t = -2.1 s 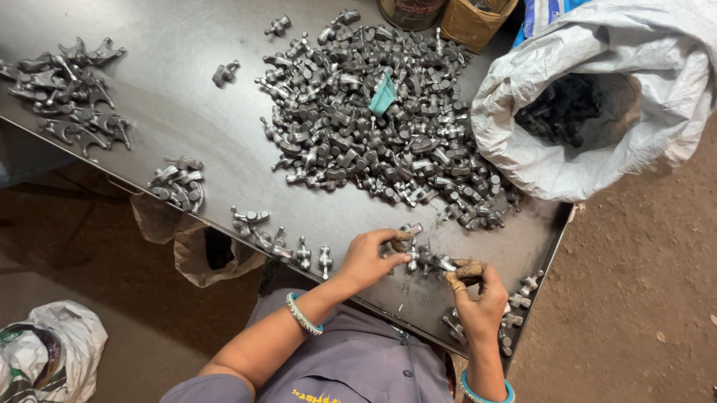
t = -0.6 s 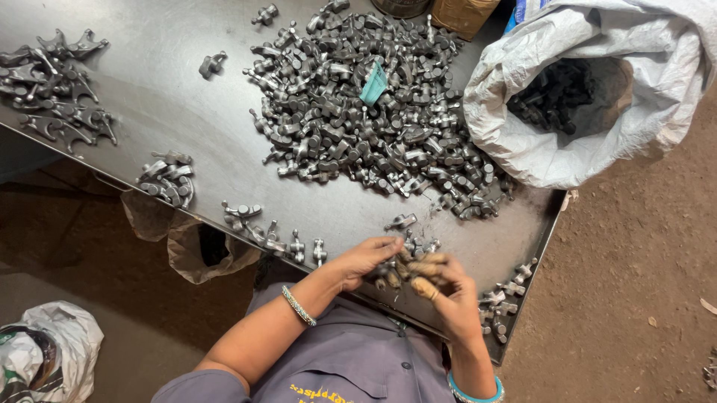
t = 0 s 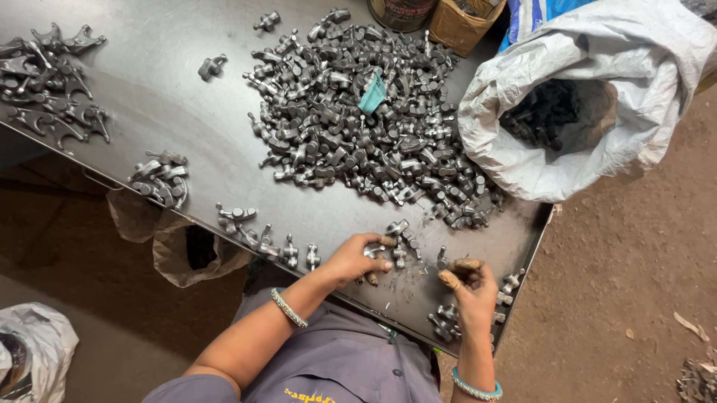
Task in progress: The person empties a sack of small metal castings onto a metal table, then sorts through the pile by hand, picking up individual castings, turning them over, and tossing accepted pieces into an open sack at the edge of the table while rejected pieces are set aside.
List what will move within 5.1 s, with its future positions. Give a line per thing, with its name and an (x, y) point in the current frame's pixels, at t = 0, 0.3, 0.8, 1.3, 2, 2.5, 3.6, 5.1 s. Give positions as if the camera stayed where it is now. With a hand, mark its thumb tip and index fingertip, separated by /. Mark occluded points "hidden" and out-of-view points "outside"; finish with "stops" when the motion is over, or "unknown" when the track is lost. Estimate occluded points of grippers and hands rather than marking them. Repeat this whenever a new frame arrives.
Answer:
handful of metal castings: (375, 253) (382, 254) (364, 260) (384, 258) (381, 269) (361, 243) (370, 266) (411, 228)
small metal casting: (397, 227) (397, 227) (397, 227) (397, 227) (397, 227) (397, 227) (397, 227) (458, 241)
small metal casting: hidden hidden (418, 240) (429, 263) (397, 265) hidden hidden hidden
left hand: (390, 267)/(395, 246) (402, 263)/(405, 245) (381, 249)/(386, 246) (405, 266)/(402, 262) (389, 237)/(400, 257) (370, 219)/(379, 225) (388, 246)/(401, 243) (419, 198)/(435, 213)
right hand: (445, 271)/(459, 260) (455, 273)/(457, 265) (413, 245)/(426, 226) (435, 272)/(439, 251) (418, 269)/(418, 256) (413, 262)/(425, 249) (433, 268)/(432, 252) (469, 240)/(456, 238)

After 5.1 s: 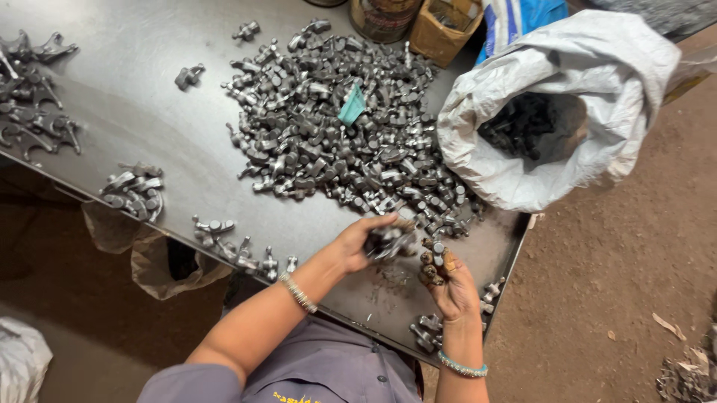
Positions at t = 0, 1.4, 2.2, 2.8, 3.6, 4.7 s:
small metal casting: hidden (369, 247) (395, 275) (369, 283) hidden hidden
small metal casting: hidden (353, 243) (353, 243) (353, 243) (353, 243) (373, 251)
handful of metal castings: hidden hidden hidden hidden (370, 262) (340, 259)
left hand: (395, 211)/(412, 225) (351, 252)/(356, 231) (380, 271)/(381, 264) (371, 250)/(378, 261) (390, 274)/(385, 253) (348, 225)/(353, 238)
right hand: (446, 251)/(435, 249) (366, 270)/(372, 249) (412, 283)/(414, 267) (390, 291)/(394, 281) (419, 279)/(424, 262) (386, 250)/(401, 233)

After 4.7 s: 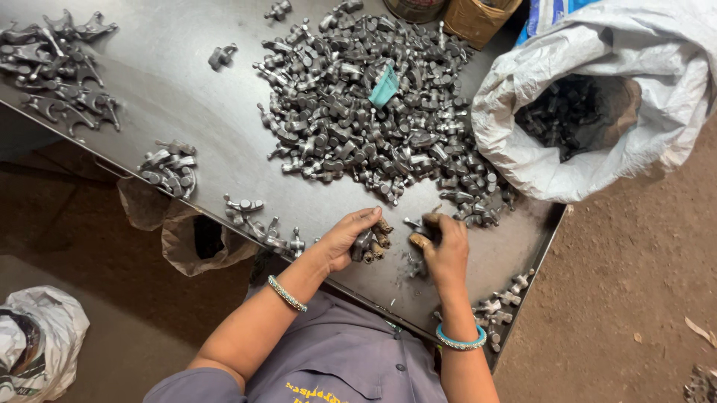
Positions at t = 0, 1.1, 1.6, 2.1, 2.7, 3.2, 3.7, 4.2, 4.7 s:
handful of metal castings: (367, 242) (372, 245) (386, 259) (413, 255) hidden hidden hidden hidden hidden
small metal casting: (414, 265) (420, 267) (446, 262) hidden hidden hidden hidden hidden hidden
small metal casting: hidden hidden hidden hidden (446, 241) (427, 259) (421, 266) (420, 266) (387, 247)
left hand: (378, 208)/(382, 221) (382, 218)/(392, 227) (398, 233)/(406, 242) (419, 228)/(429, 238) (558, 166)/(551, 131) (415, 255)/(411, 254) (411, 257)/(402, 265) (410, 252)/(406, 261) (399, 219)/(399, 232)
right hand: (414, 235)/(430, 218) (423, 280)/(427, 256) (454, 270)/(458, 262) (475, 225)/(486, 202) (440, 248)/(457, 238) (445, 262)/(444, 248) (442, 263)/(432, 258) (443, 266)/(436, 267) (429, 248)/(435, 231)

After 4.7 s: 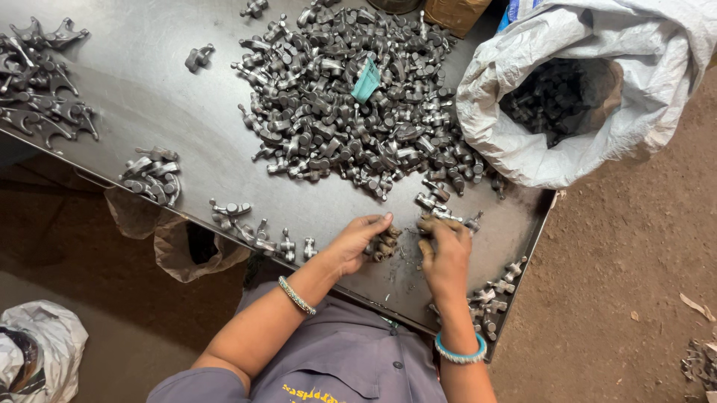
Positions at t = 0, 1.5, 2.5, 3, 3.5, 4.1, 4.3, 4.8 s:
small metal casting: (427, 228) (420, 258) hidden hidden hidden hidden hidden hidden
small metal casting: (472, 223) (472, 223) (479, 225) (449, 259) (423, 258) (381, 247) stops
small metal casting: hidden hidden (445, 214) (444, 213) (444, 213) (445, 212) (449, 231) (434, 249)
left hand: (389, 214)/(391, 227) (412, 250)/(408, 258) (436, 212)/(444, 192) (405, 258)/(416, 221) (397, 237)/(396, 243) (391, 227)/(396, 231) (393, 229)/(397, 234) (395, 235)/(399, 237)
right hand: (421, 241)/(426, 224) (430, 262)/(432, 251) (457, 227)/(492, 216) (456, 269)/(461, 250) (438, 261)/(430, 247) (442, 222)/(461, 213) (453, 244)/(465, 232) (444, 259)/(444, 244)

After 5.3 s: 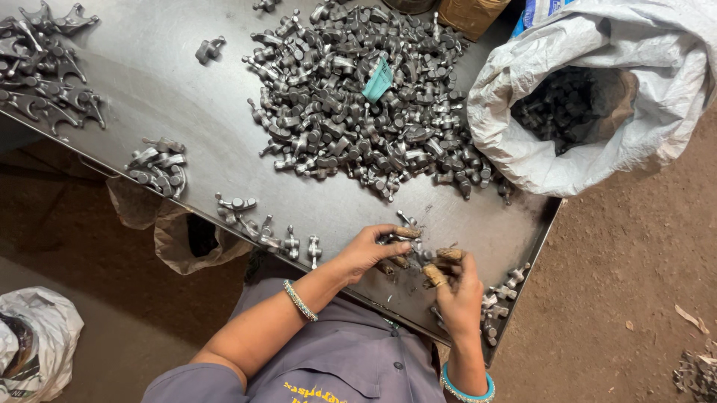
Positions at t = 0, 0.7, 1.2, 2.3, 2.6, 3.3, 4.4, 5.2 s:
small metal casting: (407, 223) (406, 229) (444, 261) hidden hidden hidden hidden hidden
handful of metal castings: (389, 246) (368, 229) (389, 243) (363, 222) (381, 231) hidden hidden hidden
small metal casting: hidden hidden hidden (412, 241) (429, 246) hidden hidden hidden
heap of metal castings: hidden hidden hidden hidden hidden (367, 152) (427, 200) (416, 202)
left hand: (408, 246)/(413, 235) (384, 222)/(388, 211) (394, 240)/(397, 234) (360, 193)/(377, 205) (381, 202)/(394, 214) (341, 151)/(340, 98) (393, 219)/(411, 178) (391, 265)/(399, 246)
right hand: (434, 270)/(444, 254) (412, 245)/(409, 221) (453, 257)/(450, 248) (411, 251)/(425, 239) (442, 253)/(440, 242) (405, 185)/(423, 158) (439, 239)/(449, 203) (420, 285)/(439, 266)

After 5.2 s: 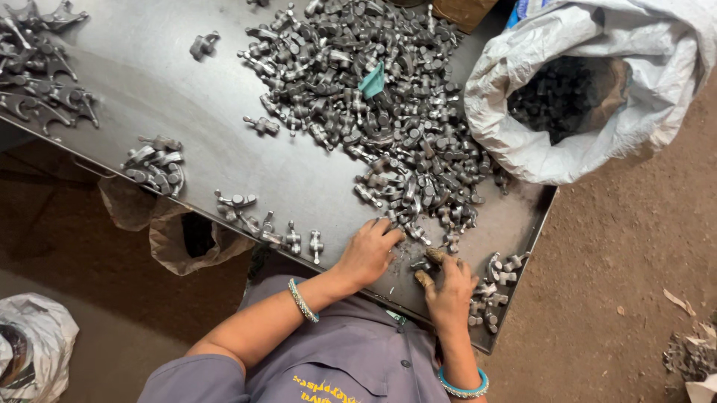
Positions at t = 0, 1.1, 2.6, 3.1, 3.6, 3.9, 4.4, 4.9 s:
handful of metal castings: hidden (386, 247) (391, 234) (389, 235) (392, 248) (370, 236) (371, 230) (390, 247)
small metal casting: hidden hidden (444, 243) (438, 252) (424, 249) hidden hidden hidden
small metal casting: hidden hidden hidden hidden hidden (403, 236) (423, 254) (412, 245)
left hand: (394, 257)/(401, 238) (391, 224)/(401, 240) (383, 205)/(402, 222) (388, 211)/(401, 211) (398, 220)/(411, 230) (387, 220)/(392, 212) (389, 238)/(383, 215) (411, 250)/(413, 242)
right hand: (422, 276)/(440, 256) (416, 252)/(430, 238) (434, 250)/(457, 241) (443, 262)/(446, 249) (438, 260)/(435, 246) (401, 248)/(422, 232) (424, 256)/(435, 243) (428, 246)/(430, 233)

